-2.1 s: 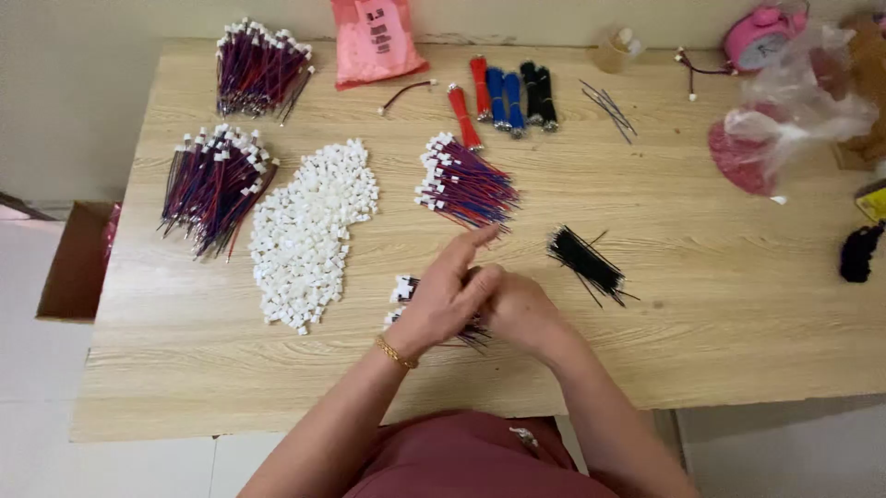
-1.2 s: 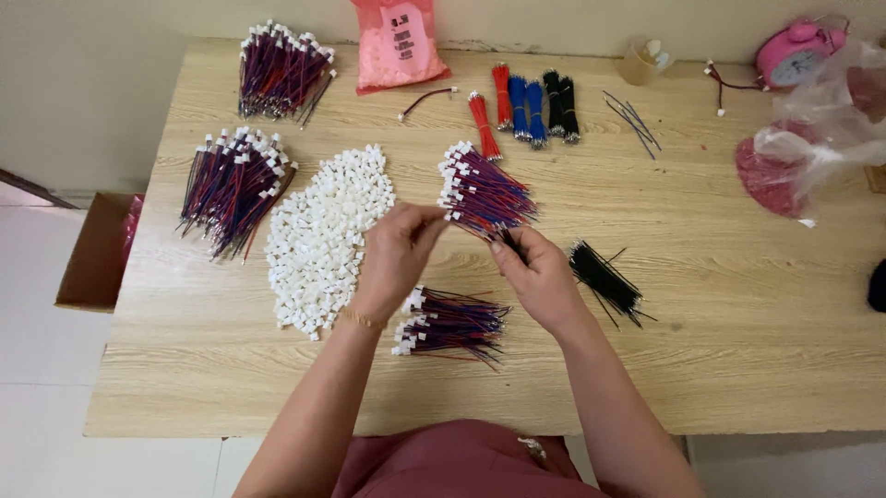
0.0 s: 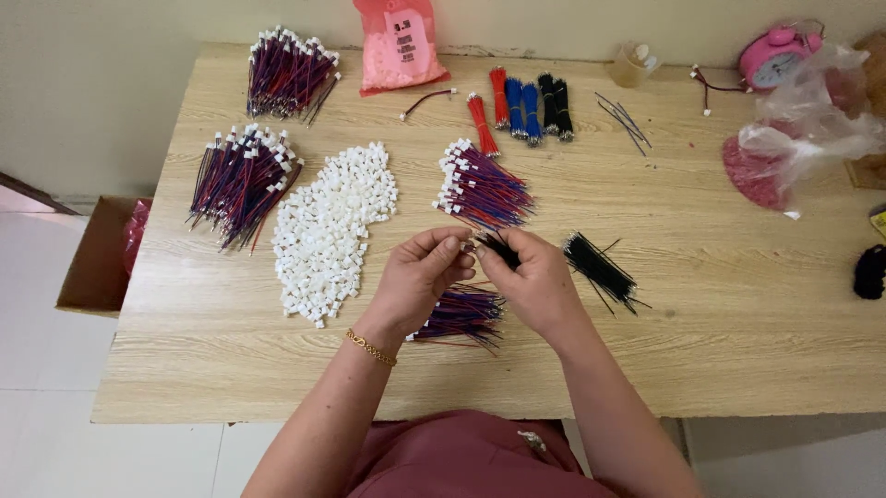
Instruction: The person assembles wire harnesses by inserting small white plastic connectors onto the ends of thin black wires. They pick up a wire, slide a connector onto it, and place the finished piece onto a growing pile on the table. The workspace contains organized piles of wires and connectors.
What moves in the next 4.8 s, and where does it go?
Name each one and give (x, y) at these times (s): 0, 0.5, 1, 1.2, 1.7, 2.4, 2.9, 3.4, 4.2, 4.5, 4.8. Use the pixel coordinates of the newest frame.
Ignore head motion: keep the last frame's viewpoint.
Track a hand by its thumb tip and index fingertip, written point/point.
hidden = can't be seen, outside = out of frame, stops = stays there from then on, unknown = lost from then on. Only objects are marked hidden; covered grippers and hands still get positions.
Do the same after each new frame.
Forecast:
small bunch of black wires: (501, 250) (500, 248) (498, 244) (492, 248) (522, 217) (528, 228) (521, 236) (504, 249) (498, 249) (495, 252) (486, 256)
red and blue wires with white connector: (471, 249) (471, 248) (472, 247) (470, 249) (463, 267) (472, 273) (472, 273) hidden hidden hidden hidden
red and blue wires with white connector: hidden hidden hidden hidden hidden (479, 228) (480, 225) (474, 248) (468, 249) stops
left hand: (455, 241)/(466, 236) (452, 239)/(465, 235) (454, 238)/(465, 233) (459, 242)/(468, 237) (441, 248)/(444, 246) (459, 215)/(457, 208) (462, 222)/(471, 212) (466, 246)/(469, 239) (453, 245)/(453, 230) (462, 248)/(462, 237) (458, 254)/(458, 244)
right hand: (481, 249)/(479, 249) (482, 248)/(483, 250) (481, 250)/(486, 249) (476, 249)/(481, 247) (512, 216)/(511, 227) (512, 222)/(510, 222) (500, 230)/(497, 225) (482, 248)/(480, 244) (478, 252)/(487, 250) (477, 251)/(483, 250) (471, 258)/(476, 254)

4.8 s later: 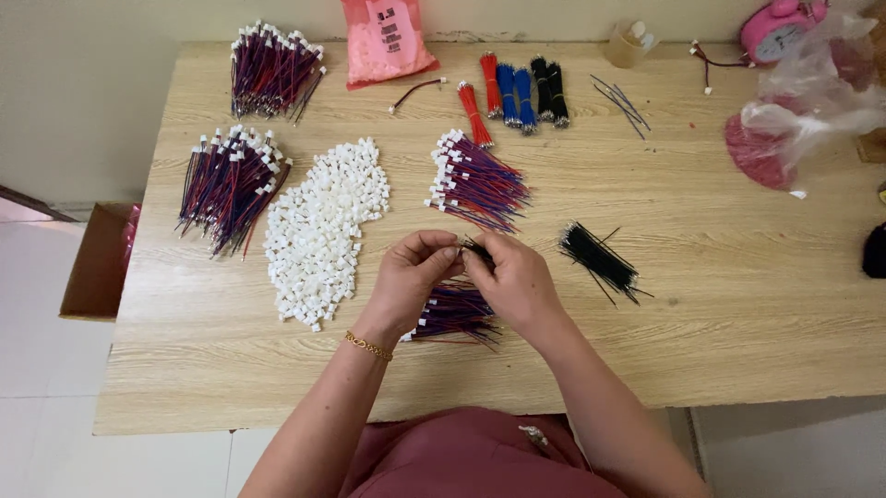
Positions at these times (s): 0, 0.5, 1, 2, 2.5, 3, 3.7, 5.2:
small bunch of black wires: (480, 253) (521, 205) (514, 218) (502, 244) (496, 243) (486, 249) (517, 210) (501, 237)
red and blue wires with white connector: hidden hidden (467, 207) (468, 243) (465, 243) (465, 246) (466, 255) hidden
left hand: (452, 251)/(452, 241) (428, 221)/(428, 213) (437, 189)/(436, 174) (456, 240)/(460, 228) (450, 240)/(457, 226) (456, 243)/(462, 234) (446, 212)/(443, 196) (467, 234)/(471, 219)
right hand: (464, 255)/(470, 251) (513, 207)/(508, 217) (504, 219)/(501, 226) (478, 242)/(480, 238) (477, 243)/(480, 239) (471, 248)/(475, 242) (510, 210)/(507, 221) (482, 241)/(479, 236)

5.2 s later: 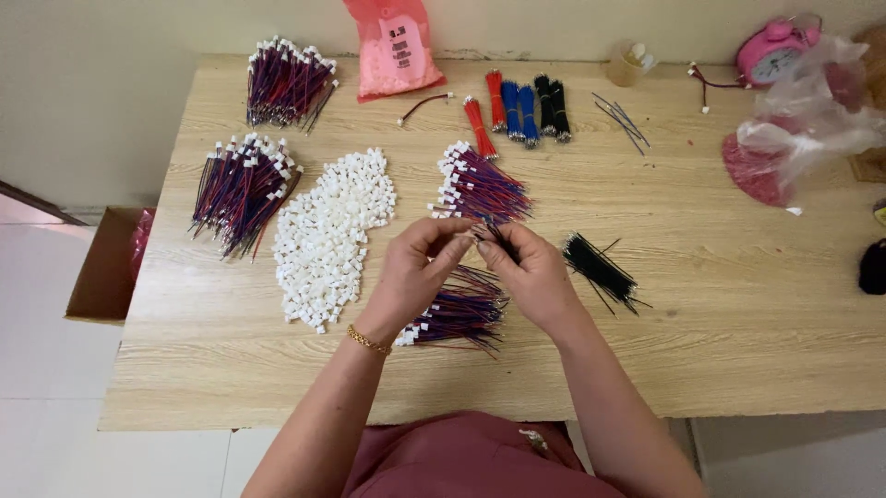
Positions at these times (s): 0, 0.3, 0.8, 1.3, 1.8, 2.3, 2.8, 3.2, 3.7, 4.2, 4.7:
small bunch of black wires: (501, 242) (497, 247) (491, 255) (499, 253) (495, 253) (495, 252) (495, 236) (518, 216) (511, 228) (502, 249) (496, 257)
red and blue wires with white connector: (472, 234) (472, 247) (474, 253) (466, 249) (467, 252) (469, 254) (466, 262) (465, 269) (465, 269) (465, 269) hidden
red and blue wires with white connector: hidden hidden hidden hidden hidden hidden hidden (470, 227) (471, 227) (468, 236) (469, 252)
left hand: (469, 238)/(472, 223) (465, 248)/(470, 241) (469, 248)/(470, 243) (451, 246)/(459, 234) (453, 250)/(460, 239) (456, 253)/(462, 241) (443, 255)/(449, 244) (434, 217)/(436, 202) (433, 213)/(438, 210) (437, 225)/(449, 217) (465, 251)/(471, 240)
right hand: (483, 245)/(480, 240) (476, 251)/(475, 243) (476, 263)/(470, 255) (478, 251)/(475, 245) (479, 255)/(485, 252) (479, 256)/(484, 257) (489, 247)/(485, 252) (516, 222)/(509, 235) (504, 233)/(501, 229) (490, 245)/(486, 250) (482, 257)/(480, 252)

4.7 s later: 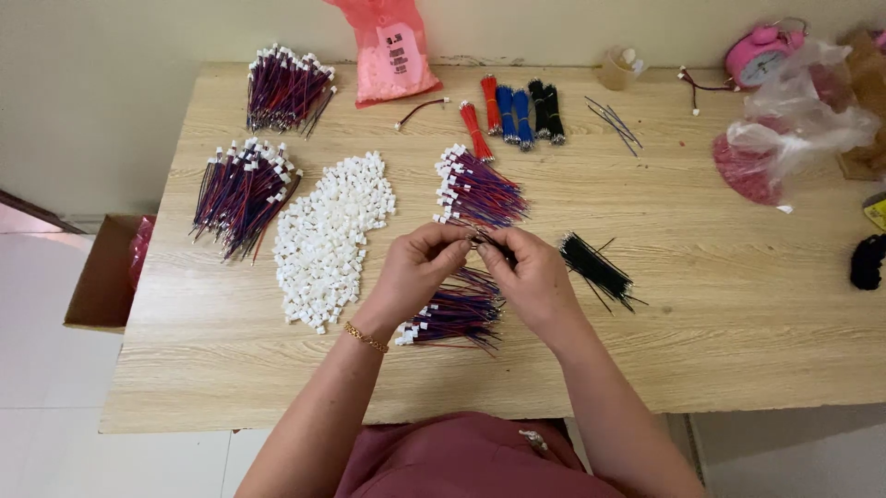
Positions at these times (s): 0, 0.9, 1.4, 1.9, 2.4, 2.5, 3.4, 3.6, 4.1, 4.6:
small bunch of black wires: (498, 249) (496, 248) (494, 248) (482, 253) (522, 208) (512, 221) (500, 247) stops
red and blue wires with white connector: (472, 242) (466, 247) (466, 249) (462, 253) (469, 261) (469, 261) hidden hidden hidden hidden
left hand: (467, 245)/(473, 234) (454, 244)/(460, 234) (452, 246)/(459, 238) (451, 255)/(456, 248) (443, 228)/(444, 215) (448, 223)/(445, 211) (467, 243)/(467, 234) (465, 245)/(466, 240) (450, 242)/(461, 237) (455, 242)/(464, 237)
right hand: (484, 249)/(483, 244) (479, 249)/(480, 244) (479, 248)/(479, 243) (467, 255)/(468, 250) (519, 214)/(510, 226) (508, 225)/(503, 235) (485, 246)/(483, 245) (480, 247)/(478, 247) stops

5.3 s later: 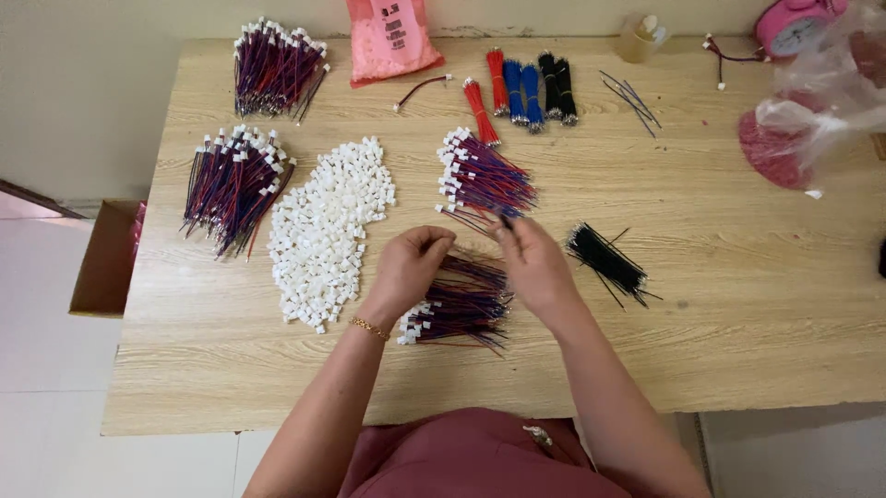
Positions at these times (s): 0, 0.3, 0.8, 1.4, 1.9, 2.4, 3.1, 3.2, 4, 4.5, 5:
small bunch of black wires: (505, 223) (523, 212) (505, 237) (503, 260) (503, 257) (502, 253) (500, 252) (498, 251) (513, 217) (515, 235) (513, 248)
red and blue wires with white connector: (465, 219) (471, 222) (464, 230) (473, 257) (470, 256) (470, 253) (473, 256) (471, 254) (480, 254) (480, 254) hidden
red and blue wires with white connector: hidden hidden hidden hidden hidden hidden hidden hidden (476, 216) (482, 220) (475, 237)
left hand: (448, 238)/(452, 235) (442, 216)/(438, 200) (440, 229)/(441, 218) (462, 252)/(467, 244) (451, 249)/(463, 241) (454, 249)/(465, 240) (459, 252)/(468, 244) (461, 250)/(468, 241) (457, 223)/(454, 213) (457, 216)/(460, 213) (452, 233)/(455, 227)
right hand: (502, 236)/(493, 239) (518, 217)/(510, 224) (494, 244)/(493, 235) (478, 261)/(477, 253) (482, 262)/(483, 257) (484, 260)/(484, 257) (479, 256)/(487, 254) (474, 257)/(483, 253) (507, 221)/(499, 229) (500, 235)/(497, 237) (491, 251)/(493, 243)

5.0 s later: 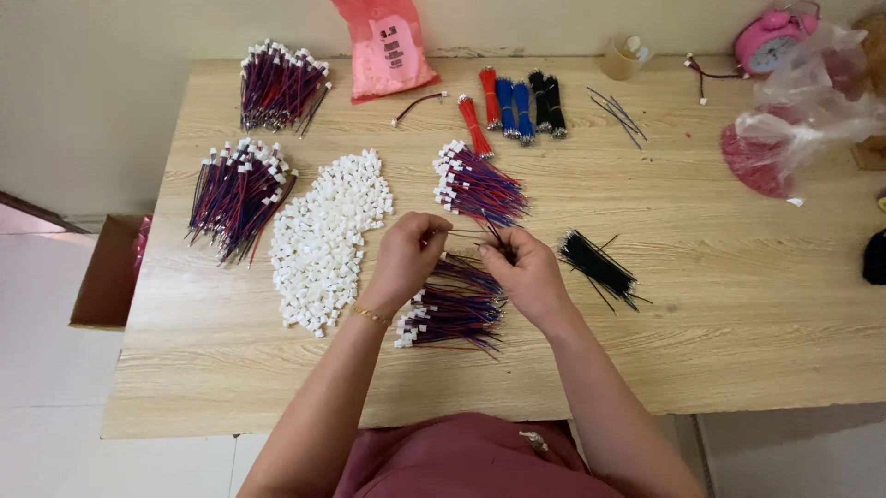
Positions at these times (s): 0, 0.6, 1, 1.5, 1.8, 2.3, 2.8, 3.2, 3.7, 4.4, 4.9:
small bunch of black wires: (503, 246) (487, 251) (484, 251) (481, 251) (492, 226) (501, 226) (486, 235) (485, 250) (491, 252) (486, 249) (481, 250)
red and blue wires with white connector: (465, 235) (454, 252) (454, 255) (459, 254) (464, 256) (472, 252) hidden hidden hidden hidden hidden
red and blue wires with white connector: hidden hidden hidden hidden (466, 219) (472, 220) (461, 226) (465, 248) stops
left hand: (444, 233)/(447, 228) (444, 250)/(449, 240) (444, 253)/(450, 242) (455, 254)/(460, 245) (437, 248)/(443, 241) (450, 214)/(451, 206) (454, 237)/(458, 221) (463, 244)/(462, 238) (450, 247)/(459, 233) (449, 247)/(456, 233) (454, 250)/(462, 241)
right hand: (481, 249)/(483, 241) (468, 257)/(468, 249) (462, 259)/(466, 253) (465, 256)/(469, 253) (486, 229)/(482, 234) (493, 223)/(489, 230) (481, 240)/(479, 230) (468, 256)/(466, 246) (473, 254)/(477, 250) (465, 251)/(471, 247) (464, 252)/(469, 250)

